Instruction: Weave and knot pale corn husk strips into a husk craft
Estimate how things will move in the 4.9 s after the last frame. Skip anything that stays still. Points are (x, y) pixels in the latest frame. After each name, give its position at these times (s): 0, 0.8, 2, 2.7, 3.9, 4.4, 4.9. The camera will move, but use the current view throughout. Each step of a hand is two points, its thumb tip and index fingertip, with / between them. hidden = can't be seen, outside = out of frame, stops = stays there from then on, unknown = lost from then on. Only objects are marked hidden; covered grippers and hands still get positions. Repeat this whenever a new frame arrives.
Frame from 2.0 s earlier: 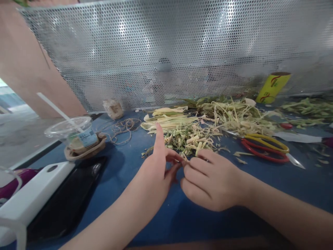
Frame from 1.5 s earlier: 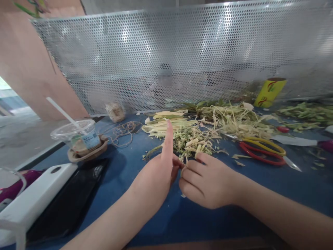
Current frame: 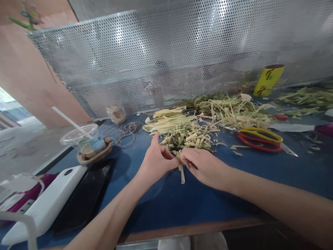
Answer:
small knotted corn husk craft: (181, 165) (181, 161) (180, 159) (183, 154) (185, 141) (190, 135) (190, 137)
left hand: (176, 161)/(157, 130) (181, 156)/(164, 132) (181, 152)/(172, 132) (184, 164)/(171, 120) (176, 143)/(172, 123) (191, 148)/(191, 144) (184, 142)/(184, 143)
right hand: (194, 162)/(191, 167) (189, 159)/(186, 161) (190, 160)/(188, 163) (189, 157)/(186, 157) (189, 142)/(189, 147) (189, 140)/(185, 133) (258, 141)/(260, 142)

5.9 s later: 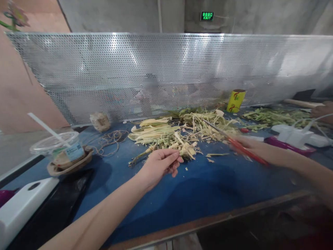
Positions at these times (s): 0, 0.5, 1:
small knotted corn husk craft: (186, 149) (211, 144) (218, 145)
red and yellow handled scissors: (235, 144) (243, 151) (255, 161)
left hand: (182, 152)/(182, 161) (204, 147)/(204, 158) (213, 147)/(209, 158)

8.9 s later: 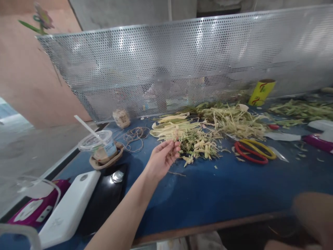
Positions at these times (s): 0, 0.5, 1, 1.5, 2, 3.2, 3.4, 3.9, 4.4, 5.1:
small knotted corn husk craft: (177, 135) (178, 137) (185, 140) (186, 140) (185, 140) (183, 142) (184, 143) (182, 141) (184, 145) (183, 146)
left hand: (174, 144)/(177, 142) (177, 144)/(176, 143) (188, 148)/(186, 146) (187, 147)/(185, 147) (186, 145)/(185, 147) (188, 147)/(186, 148) (189, 147)/(187, 148) (185, 145)/(181, 145) (187, 150)/(181, 140) (176, 141)/(172, 138)

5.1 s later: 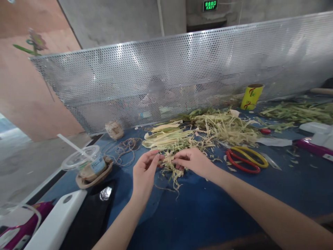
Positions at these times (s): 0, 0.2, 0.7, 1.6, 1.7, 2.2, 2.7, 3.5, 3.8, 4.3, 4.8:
small knotted corn husk craft: (169, 160) (168, 160) (171, 159) (185, 142) hidden hidden hidden hidden hidden hidden hidden
broad pale corn husk leaf: (166, 126) (166, 126) (166, 126) (166, 126) (166, 126) (166, 126) (166, 126) (159, 120) (163, 119) (162, 127) (164, 127)
left hand: (160, 155)/(159, 152) (155, 153)/(153, 152) (169, 159)/(167, 154) (164, 156)/(159, 150) (165, 156)/(160, 151) (167, 165)/(167, 156) (162, 168)/(165, 164) (164, 167)/(165, 167) (164, 167)/(165, 167) (165, 168)/(165, 169) (165, 169)/(165, 170)
right hand: (173, 162)/(174, 167) (173, 162)/(174, 169) (173, 161)/(173, 163) (192, 140)/(186, 136) (202, 134)/(196, 131) (223, 152)/(222, 155) (174, 135)/(175, 134) (166, 126)/(165, 124) (168, 124)/(168, 122) (169, 133)/(168, 130) (167, 144)/(166, 142)

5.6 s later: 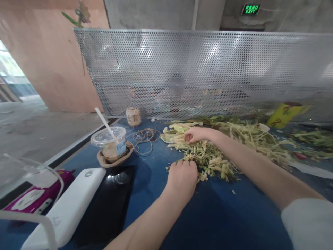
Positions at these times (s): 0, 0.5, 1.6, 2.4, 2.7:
long narrow corn husk strip: (180, 142) hidden (203, 99) (221, 127) (235, 142)
left hand: (194, 170)/(192, 171) (195, 171)/(192, 172) (193, 167)/(191, 168) (206, 160)/(211, 167) (208, 160)/(206, 155)

